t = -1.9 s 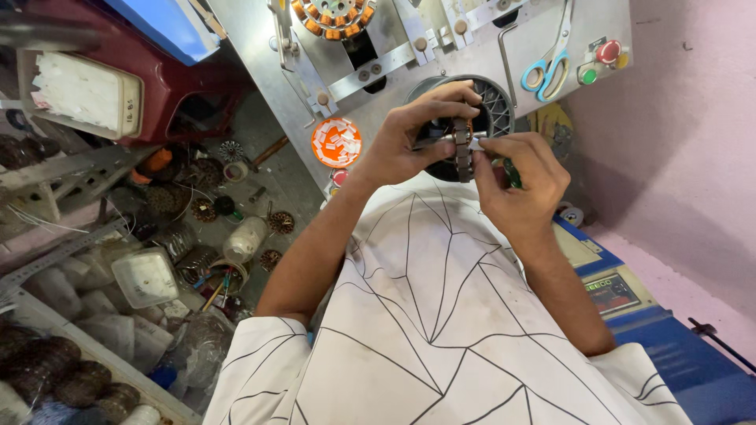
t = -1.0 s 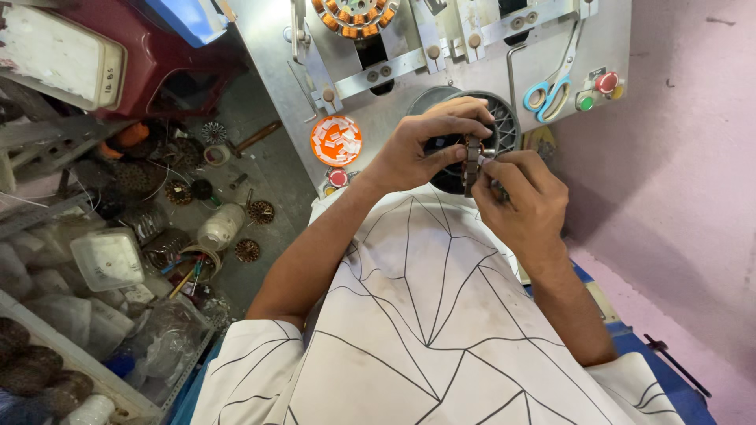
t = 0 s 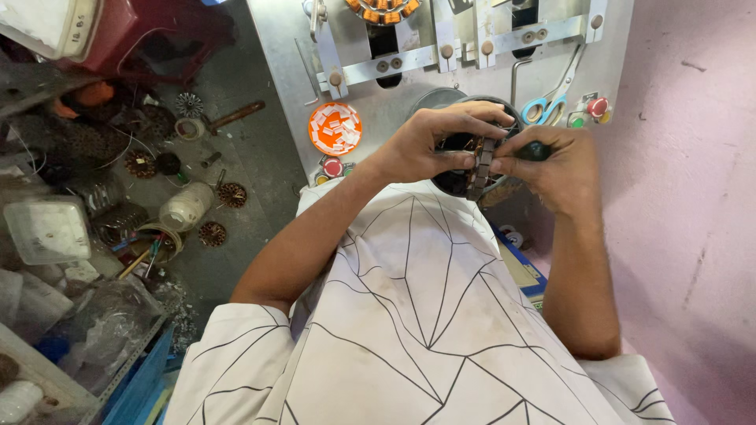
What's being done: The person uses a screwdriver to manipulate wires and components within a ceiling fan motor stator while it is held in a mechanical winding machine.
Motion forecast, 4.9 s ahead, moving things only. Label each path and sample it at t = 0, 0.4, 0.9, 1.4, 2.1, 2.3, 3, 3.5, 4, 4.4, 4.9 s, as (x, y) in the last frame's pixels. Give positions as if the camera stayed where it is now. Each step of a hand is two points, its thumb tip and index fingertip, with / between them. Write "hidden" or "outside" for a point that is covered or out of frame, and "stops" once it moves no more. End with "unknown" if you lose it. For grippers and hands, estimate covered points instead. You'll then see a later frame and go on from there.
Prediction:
green-handled screwdriver: (535, 151) (516, 152) (580, 169) (540, 217) (585, 174) (582, 162) (584, 142) (633, 197) (572, 184) (569, 188) (573, 195)
left hand: (478, 168)/(498, 136) (468, 154)/(496, 128) (494, 197)/(519, 115) (478, 164)/(508, 125) (481, 157)/(510, 123) (484, 159)/(512, 128) (485, 162)/(513, 131) (400, 141)/(399, 124) (356, 137)/(349, 125) (349, 126)/(345, 119) (353, 129)/(348, 118)
right hand: (495, 168)/(502, 154) (489, 157)/(501, 143) (570, 164)/(623, 155) (515, 197)/(565, 239) (553, 170)/(628, 167) (548, 158)/(618, 156) (551, 142)/(616, 130) (601, 182)/(667, 205) (546, 179)/(604, 178) (544, 184)/(604, 180) (548, 189)/(610, 187)

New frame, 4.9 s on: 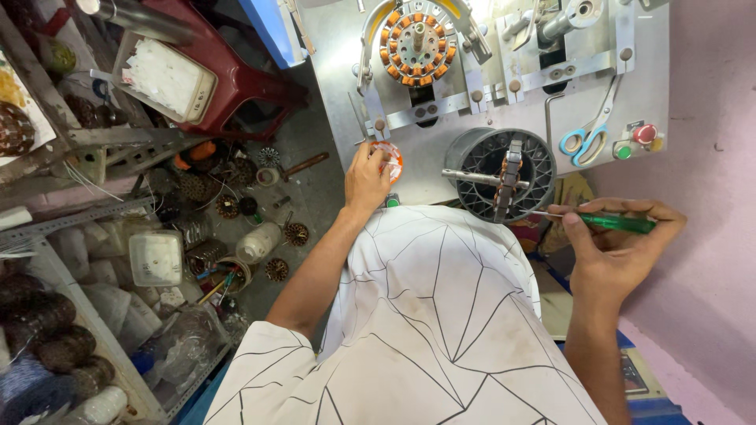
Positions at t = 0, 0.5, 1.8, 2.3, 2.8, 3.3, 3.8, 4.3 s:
green-handled screwdriver: (594, 220) (605, 201) (606, 208) (605, 209) (555, 136) outside outside outside
left hand: (391, 168)/(387, 158) (371, 189)/(356, 188) outside outside (388, 75)/(372, 24) (406, 81)/(389, 42) (402, 166)/(383, 154) (386, 210)/(379, 195)
right hand: (569, 214)/(630, 211) (583, 198)/(649, 194) (614, 186)/(641, 174) (613, 187)/(639, 177) (533, 131)/(515, 112) (382, 6)/outside (392, 10)/outside (406, 25)/(391, 20)

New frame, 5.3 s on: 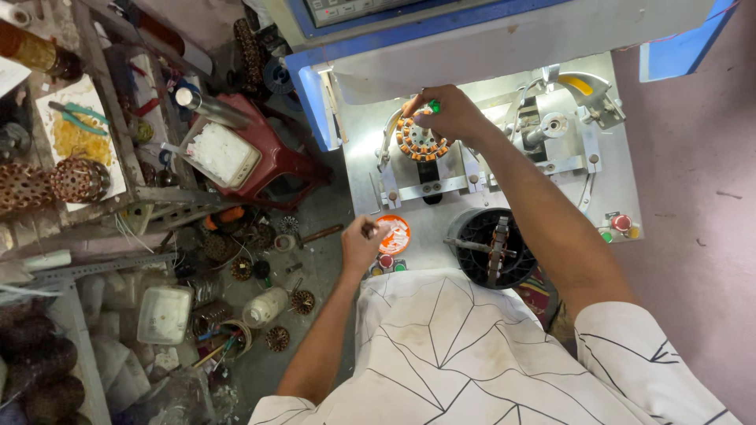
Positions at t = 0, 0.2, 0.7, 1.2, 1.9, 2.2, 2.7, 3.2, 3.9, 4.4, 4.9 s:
green-handled screwdriver: (433, 107) (434, 108) (439, 111) (420, 122) (431, 115) (433, 113) (435, 114) (440, 104) hidden hidden hidden
left hand: (389, 227)/(375, 228) (367, 141)/(366, 134) (397, 71)/(405, 69) (402, 75)/(400, 70) (394, 266)/(387, 255) (406, 269)/(389, 254) (401, 253)/(388, 242) (434, 141)/(396, 104) (428, 131)/(415, 128) (428, 135)/(418, 114) (396, 236)/(377, 234)
right hand: (415, 120)/(408, 117) (416, 129)/(405, 118) (407, 130)/(398, 102) (406, 132)/(395, 111) (413, 127)/(402, 111) (414, 124)/(404, 110) (412, 121)/(417, 91) (429, 120)/(422, 95) (451, 69)/(449, 67) (422, 108)/(416, 109) (438, 112)/(423, 108)

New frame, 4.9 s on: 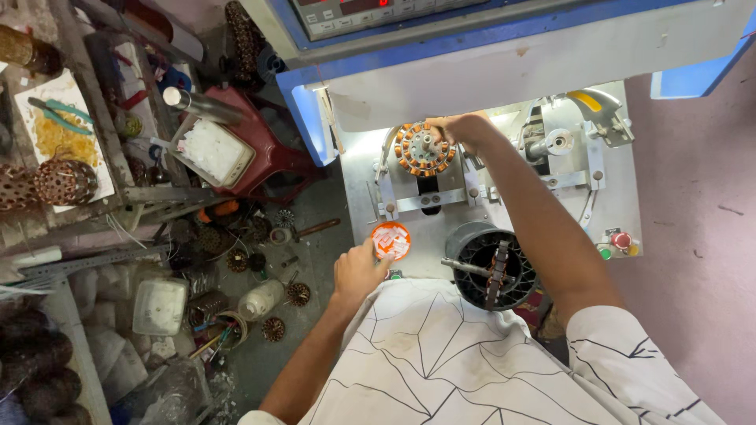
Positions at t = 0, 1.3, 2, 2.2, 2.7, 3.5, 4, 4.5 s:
green-handled screwdriver: hidden (595, 320) (626, 321) (636, 321) (537, 291) (532, 310) (505, 319) (540, 297)
dark-rimmed copper-wound stator with shaft: (497, 275) (497, 275) (497, 275) (497, 275) (497, 275) (461, 268) (468, 277) (464, 279)
left hand: (393, 256)/(374, 253) (385, 275)/(371, 264) (375, 264)/(369, 260) (376, 263)/(370, 257) (443, 274)/(427, 222) (470, 311)/(475, 236) (461, 278)/(477, 252) (457, 271)/(470, 252)
right hand: (441, 134)/(426, 130) (642, 299)/(642, 309) unknown

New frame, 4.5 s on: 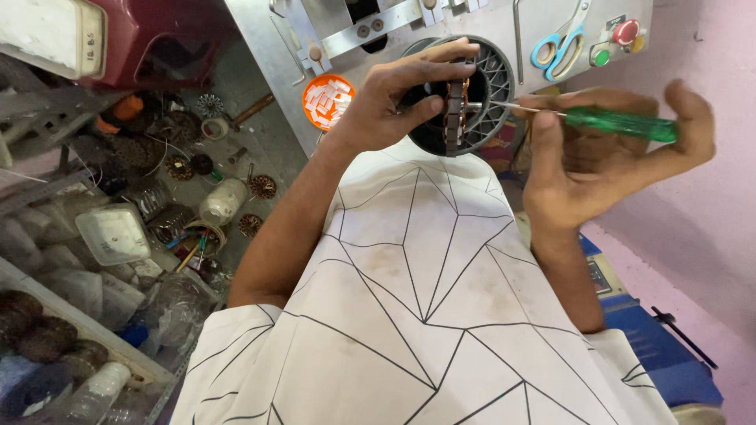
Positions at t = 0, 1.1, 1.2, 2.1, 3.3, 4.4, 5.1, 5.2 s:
green-handled screwdriver: (585, 117) (579, 116) (583, 115) (498, 150) (516, 138) (530, 98) (514, 75) (548, 72)
dark-rimmed copper-wound stator with shaft: (456, 110) (455, 87) (455, 87) (455, 87) (466, 90) (462, 94) (458, 81) (457, 79)
small white insulation piece: hidden hidden hidden (451, 127) (478, 102) (475, 103) hidden hidden
left hand: (446, 100)/(464, 64) (328, 96)/(329, 83) (326, 94)/(329, 81) (432, 131)/(433, 125) (454, 101)/(480, 52) (456, 105)/(476, 57) (450, 104)/(464, 20) (461, 128)/(468, 13)
right hand: (538, 108)/(647, 96) (564, 99)/(618, 76) (570, 100)/(618, 76) (459, 131)/(472, 120) (482, 110)/(492, 98) (479, 104)/(487, 87) (502, 90)/(526, 51) (545, 72)/(582, 35)

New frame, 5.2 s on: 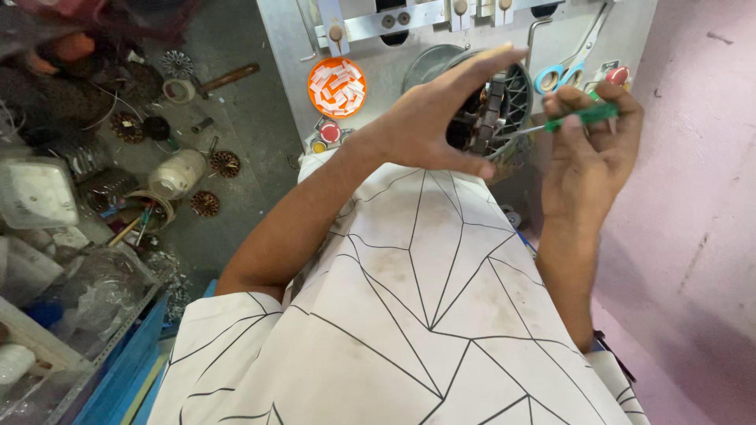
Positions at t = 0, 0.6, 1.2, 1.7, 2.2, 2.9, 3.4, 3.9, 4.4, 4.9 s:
green-handled screwdriver: (565, 122) (563, 171) (539, 165) (578, 125) (584, 128) (590, 132) (570, 223) (498, 208) (534, 188) (537, 170)
dark-rimmed copper-wound stator with shaft: (489, 116) (502, 120) (489, 126) stops
small white insulation piece: hidden hidden hidden hidden hidden hidden hidden (448, 189) (498, 160) (505, 130)
left hand: (481, 160)/(508, 59) (484, 148)/(517, 77) (467, 143)/(499, 100) (471, 136)/(497, 105) (458, 127)/(473, 87) (336, 106)/(331, 96) (376, 123)/(377, 114) (439, 192)/(434, 179) (466, 159)/(475, 123) (480, 134)/(508, 99)
right hand: (562, 121)/(599, 95) (531, 153)/(617, 178) (512, 153)/(566, 167) (538, 122)/(617, 105) (515, 147)/(560, 148) (560, 124)/(633, 116) (549, 200)/(555, 186) (459, 187)/(472, 180) (505, 167)/(513, 163) (507, 138)/(522, 131)

